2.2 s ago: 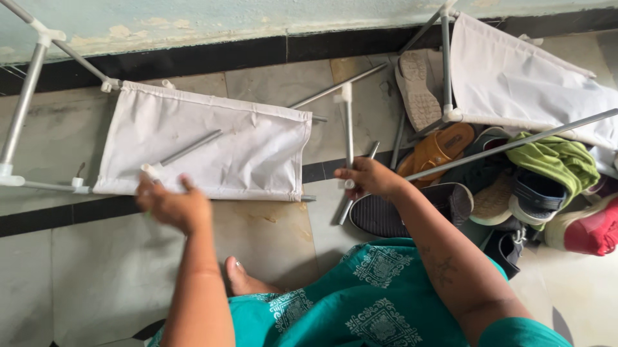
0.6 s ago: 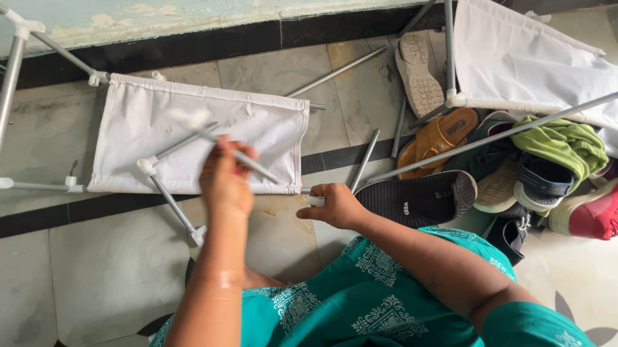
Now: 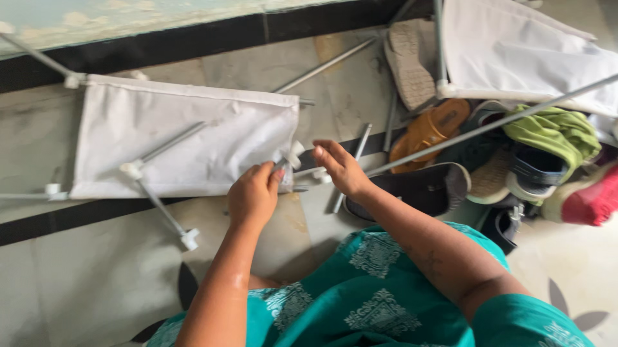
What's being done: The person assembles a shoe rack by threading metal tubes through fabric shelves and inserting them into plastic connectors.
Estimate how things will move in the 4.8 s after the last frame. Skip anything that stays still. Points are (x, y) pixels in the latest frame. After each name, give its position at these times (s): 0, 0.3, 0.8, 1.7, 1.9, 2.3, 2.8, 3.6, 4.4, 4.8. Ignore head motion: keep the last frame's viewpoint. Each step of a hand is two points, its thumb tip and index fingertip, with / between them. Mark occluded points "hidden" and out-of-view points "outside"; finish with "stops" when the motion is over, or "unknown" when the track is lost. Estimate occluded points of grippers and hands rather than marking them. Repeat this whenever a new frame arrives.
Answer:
short metal tube: (266, 178) (268, 190) (277, 185) (277, 184) (277, 190) (259, 196) (232, 206) stops
white plastic connector: (293, 154) (314, 164) (314, 168) (320, 174) (317, 174) (237, 167) stops
short metal tube: (352, 168) (352, 168) (352, 168) (352, 168) (352, 168) (352, 168) (344, 159) (340, 156) (317, 130) (316, 127)
short metal tube: (390, 120) (390, 120) (390, 120) (390, 120) (390, 120) (390, 120) (354, 114) (357, 118) (335, 119) (328, 123)
left hand: (280, 167)/(271, 164) (298, 180)/(286, 179) (293, 183)/(288, 185) (302, 186)/(271, 190) (295, 190)/(274, 198) (257, 189)/(249, 205) (343, 210)/(329, 202) (348, 190)/(331, 200) (329, 165)/(329, 165) (331, 164)/(328, 164)
right hand: (312, 158)/(314, 148) (305, 155)/(308, 159) (306, 183)/(306, 166) (311, 190)/(309, 170) (316, 188)/(308, 161) (351, 150)/(345, 125) (359, 155)/(364, 143) (357, 162)/(353, 155) (349, 165)/(339, 156) (341, 173)/(329, 161)

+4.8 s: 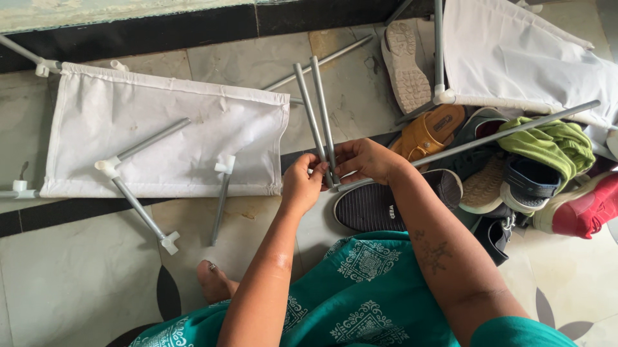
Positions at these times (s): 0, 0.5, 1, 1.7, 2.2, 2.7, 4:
L-shaped pair of tubes with connectors: (108, 167) (108, 167) (108, 167) (124, 161) (109, 153) (299, 155) (344, 127)
short metal tube: (220, 206) (220, 206) (220, 206) (220, 206) (220, 206) (220, 206) (291, 180)
white plastic connector: (225, 165) (225, 165) (225, 165) (225, 165) (225, 165) (225, 165) (339, 155)
short metal tube: (312, 123) (312, 116) (261, 127) (193, 131) (350, 135) (325, 115) (325, 115)
short metal tube: (324, 120) (319, 113) (276, 122) (191, 139) (360, 133) (424, 81) (384, 144)
left hand: (326, 162)/(323, 162) (326, 162)/(317, 157) (247, 153)/(239, 160) (139, 178)/(126, 160) (141, 158)/(114, 146) (313, 166)/(294, 146) (318, 166)/(314, 166)
right hand: (336, 172)/(324, 158) (334, 171)/(327, 162) (267, 172)/(264, 165) (157, 153)/(166, 155) (343, 169)/(347, 168) (384, 135)/(388, 123) (331, 139)/(334, 148)

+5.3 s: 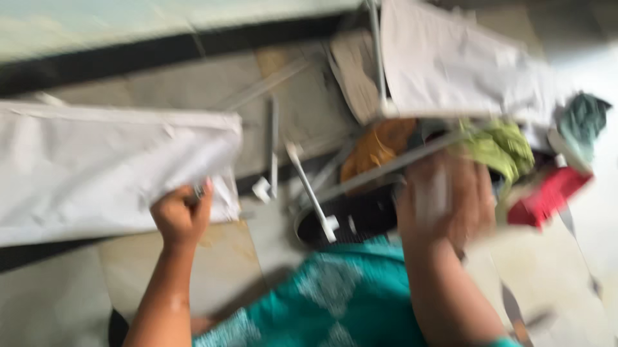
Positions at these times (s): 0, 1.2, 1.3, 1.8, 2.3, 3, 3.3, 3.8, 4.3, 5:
rack frame with white fabric shelf: (111, 173) (116, 162) (116, 164) stops
short metal tube: (198, 193) (319, 150) stops
white plastic connector: (435, 193) (263, 201) (257, 212) (255, 217) (261, 206) stops
left hand: (207, 182)/(198, 205) (247, 197)/(255, 207) (250, 199)/(256, 210) (250, 203)/(253, 216) (248, 204)/(250, 217) (244, 205)/(247, 215) (244, 204)/(244, 211) (246, 204)/(245, 210) (246, 205)/(237, 207) (244, 204)/(242, 206)
right hand: (376, 136)/(369, 145) (275, 189)/(268, 187) (269, 193)/(259, 195) (268, 205)/(257, 202) (273, 207)/(258, 189) (267, 203)/(270, 198) (267, 199)/(269, 198) (270, 200)/(269, 197) (273, 202)/(267, 198) (266, 208)/(266, 195)

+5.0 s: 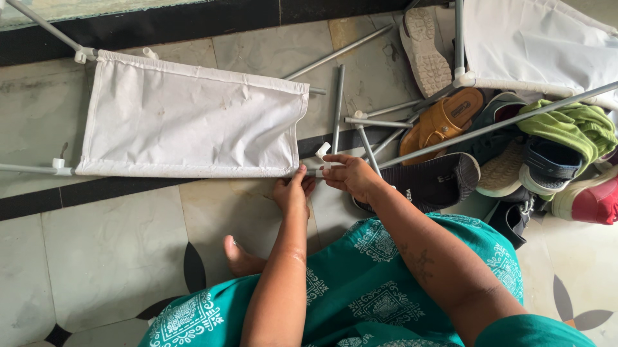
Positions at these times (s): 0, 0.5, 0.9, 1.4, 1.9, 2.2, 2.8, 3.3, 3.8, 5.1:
rack frame with white fabric shelf: (193, 119) (192, 118) (193, 118) (193, 118) (193, 118) (193, 118) (192, 119) (193, 120) (208, 109) (208, 109)
white plastic connector: (323, 150) (323, 150) (323, 150) (323, 150) (323, 150) (323, 150) (323, 150) (323, 150) (329, 153) (377, 185)
left hand: (302, 167)/(298, 170) (303, 167)/(301, 171) (304, 167)/(302, 169) (304, 166)/(302, 168) (305, 168)/(302, 171) (304, 166)/(302, 170) (306, 167)/(304, 169) (306, 166)/(311, 179) outside outside/(550, 262)
right hand: (325, 171)/(323, 160) (328, 176)/(328, 162) (334, 173)/(330, 162) (327, 180)/(331, 164) (326, 180)/(330, 163) (330, 173)/(332, 160) (327, 174)/(328, 163) (323, 172)/(326, 160) (323, 161)/(334, 149) (359, 185)/(364, 172)

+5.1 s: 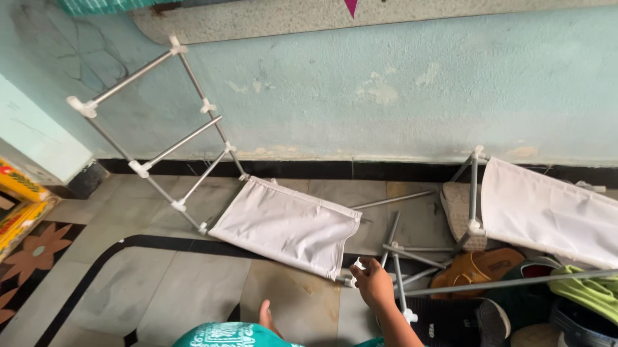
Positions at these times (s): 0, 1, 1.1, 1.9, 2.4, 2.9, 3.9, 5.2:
rack frame with white fabric shelf: (287, 227) (287, 227) (287, 227) (287, 227) (287, 227) (287, 227) (287, 227) (271, 204)
white plastic connector: (358, 265) (322, 223) stops
white plastic connector: (347, 280) (347, 280) (347, 280) (347, 280) (347, 280) (347, 280) (347, 280) (328, 253)
white plastic connector: (274, 181) (274, 181) (274, 181) (274, 181) (244, 176) (224, 173) hidden hidden
white plastic connector: hidden hidden hidden hidden hidden (178, 301) (185, 229) (277, 226)
left hand: (331, 259)/(326, 239) (284, 194)/(290, 196) (289, 198)/(294, 200) (287, 168)/(290, 167) (266, 179)/(270, 178) (318, 188)/(308, 183) (205, 233)/(190, 229) (282, 241)/(281, 222)
right hand: (351, 266)/(362, 260) (394, 240)/(396, 238) (384, 243)/(389, 242) (288, 178)/(289, 166) (295, 163)/(294, 154) (338, 192)/(342, 190) (310, 226)/(309, 219) (327, 259)/(334, 255)

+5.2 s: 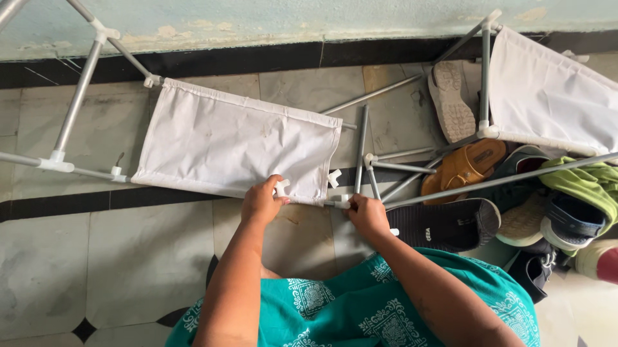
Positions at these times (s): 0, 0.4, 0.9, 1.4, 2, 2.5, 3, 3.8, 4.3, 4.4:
rack frame with white fabric shelf: (239, 145) (241, 139) (243, 145) (258, 155) (260, 158) (250, 163) (244, 167) (242, 172) (246, 168) (245, 166)
white plastic connector: (344, 201) (342, 199) (339, 197) (350, 191) (353, 188) (353, 189) (355, 188) (359, 185) (366, 188) hidden
white plastic connector: (281, 188) (283, 184) (286, 187) (285, 180) hidden hidden (265, 161) (311, 126) (314, 140) (311, 146)
left hand: (289, 202)/(280, 179) (291, 198)/(282, 176) (294, 199)/(286, 177) (296, 188)/(286, 169) (189, 215)/(189, 200) (170, 216)/(175, 205) (270, 173)/(265, 151) (316, 136)/(306, 123) (325, 150)/(313, 133) (325, 157)/(313, 138)
right hand: (346, 210)/(351, 203) (342, 208)/(348, 204) (335, 204)/(347, 202) (346, 195)/(362, 188) (354, 191)/(368, 188) (351, 192)/(363, 187) (333, 203)/(332, 191) (337, 203)/(326, 199) (329, 203)/(325, 193) (330, 199)/(326, 187)

